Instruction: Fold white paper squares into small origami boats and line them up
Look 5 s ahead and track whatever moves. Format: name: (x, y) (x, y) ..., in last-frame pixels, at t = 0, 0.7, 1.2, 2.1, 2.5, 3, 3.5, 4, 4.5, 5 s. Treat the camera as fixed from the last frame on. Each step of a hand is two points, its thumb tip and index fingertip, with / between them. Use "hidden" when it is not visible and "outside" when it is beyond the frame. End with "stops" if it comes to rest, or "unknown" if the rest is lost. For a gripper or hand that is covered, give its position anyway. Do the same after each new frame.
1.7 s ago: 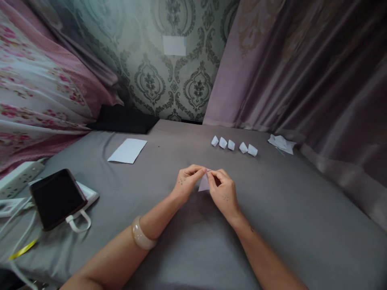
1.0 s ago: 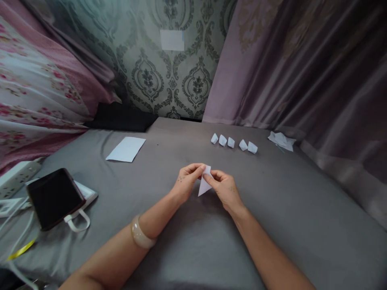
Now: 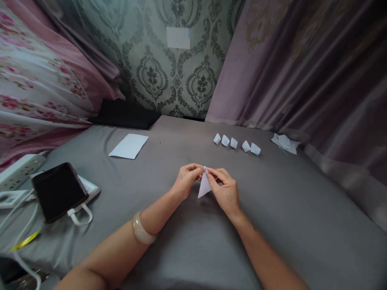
folded white origami paper: (204, 184) (202, 186) (205, 186) (216, 184) (216, 182) (213, 183) (207, 171) (206, 171) (204, 172) (212, 182)
left hand: (206, 170)/(205, 172) (208, 168)/(206, 172) (210, 168)/(207, 173) (216, 177)/(215, 178) (217, 178)/(216, 177) (216, 185)/(213, 183) (202, 175)/(206, 171) (203, 174)/(206, 163) (202, 173)/(207, 167) (209, 179)/(212, 170)
right hand: (210, 174)/(205, 169) (211, 181)/(202, 171) (207, 173)/(206, 174) (219, 173)/(215, 174) (221, 173)/(217, 174) (215, 176)/(212, 178) (207, 179)/(212, 167) (212, 177)/(210, 180) (212, 178)/(210, 181) (222, 173)/(216, 172)

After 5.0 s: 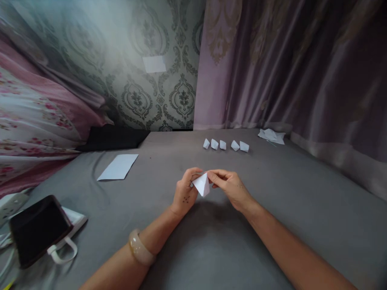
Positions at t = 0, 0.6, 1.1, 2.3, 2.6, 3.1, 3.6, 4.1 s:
folded white origami paper: (202, 184) (213, 192) (211, 201) (208, 188) (210, 189) (210, 185) (204, 185) (205, 189)
left hand: (199, 182)/(201, 173) (208, 190)/(215, 182) (215, 191)/(214, 191) (206, 184)/(205, 186) (208, 184)/(206, 188) stops
right hand: (208, 172)/(205, 174) (216, 183)/(215, 187) (212, 184)/(211, 187) (210, 183)/(210, 186) (205, 189)/(205, 193) (206, 191)/(206, 192) (207, 187)/(207, 188) (209, 183)/(210, 188)

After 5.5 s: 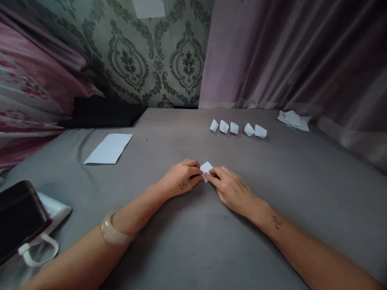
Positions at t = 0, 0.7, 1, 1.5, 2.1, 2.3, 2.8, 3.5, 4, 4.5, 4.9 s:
left hand: (204, 177)/(205, 178) (200, 168)/(201, 172) (201, 166)/(200, 172) (201, 166)/(198, 170) (201, 166)/(197, 170) (202, 166)/(197, 170) (201, 165)/(197, 169) (206, 173)/(208, 174) (203, 174)/(209, 171) (186, 164)/(197, 164) (195, 177)/(198, 178)
right hand: (217, 183)/(204, 177) (214, 171)/(211, 174) (215, 169)/(212, 173) (214, 167)/(214, 173) (214, 167)/(215, 175) (213, 167)/(216, 175) (213, 166)/(217, 173) (222, 166)/(218, 166) (223, 176)/(213, 175) (211, 182)/(203, 170) (210, 181)/(202, 170)

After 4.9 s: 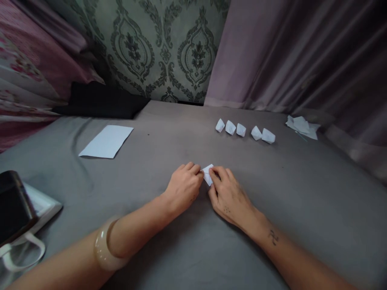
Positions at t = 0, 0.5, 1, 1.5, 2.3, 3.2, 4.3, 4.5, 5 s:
folded white origami paper: (207, 175) (209, 175) (210, 177) (214, 173) (213, 164) (209, 173) stops
left hand: (198, 180)/(201, 181) (202, 173)/(199, 178) (205, 172)/(205, 173) (218, 169)/(212, 161) (209, 165)/(208, 168) (205, 178)/(202, 180) (204, 170)/(199, 175) stops
right hand: (214, 186)/(206, 173) (212, 172)/(211, 179) (212, 171)/(206, 165) (216, 168)/(215, 162) (215, 167)/(214, 162) (216, 180)/(213, 183) (215, 172)/(216, 178) stops

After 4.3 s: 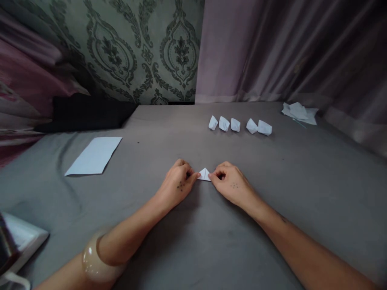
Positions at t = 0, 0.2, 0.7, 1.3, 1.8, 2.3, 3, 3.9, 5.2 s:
folded white origami paper: (204, 175) (204, 174) (204, 175) (204, 174) (209, 177) (207, 176) (203, 175) (201, 174) (213, 177)
left hand: (199, 174)/(195, 180) (198, 173)/(194, 180) (197, 173)/(193, 179) (197, 173)/(194, 175) (199, 175)/(209, 179) (200, 177)/(209, 180) (198, 173)/(202, 168) (197, 175)/(197, 174) (211, 183)/(210, 178)
right hand: (211, 174)/(213, 181) (211, 174)/(214, 181) (210, 173)/(214, 181) (210, 174)/(215, 180) (225, 179)/(214, 177) (219, 194)/(210, 182) (202, 195)/(198, 179) (204, 193)/(198, 177) (211, 180)/(208, 176)

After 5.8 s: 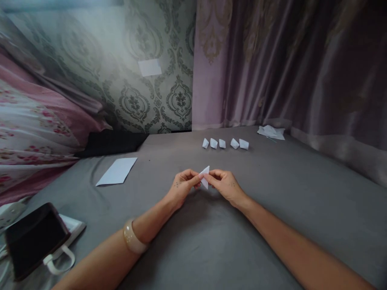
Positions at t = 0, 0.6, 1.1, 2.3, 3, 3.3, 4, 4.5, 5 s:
left hand: (203, 175)/(201, 179) (201, 173)/(199, 174) (202, 175)/(201, 174) (201, 174)/(200, 173) (203, 173)/(203, 176) (204, 175)/(207, 177) (205, 184)/(205, 185) (204, 187)/(209, 188) (205, 185)/(208, 189)
right hand: (203, 175)/(202, 178) (204, 176)/(204, 171) (205, 175)/(204, 175) (205, 176)/(203, 176) (206, 173)/(204, 177) (207, 173)/(204, 176) (209, 175)/(208, 183) (210, 178)/(211, 187) (207, 180)/(208, 188)

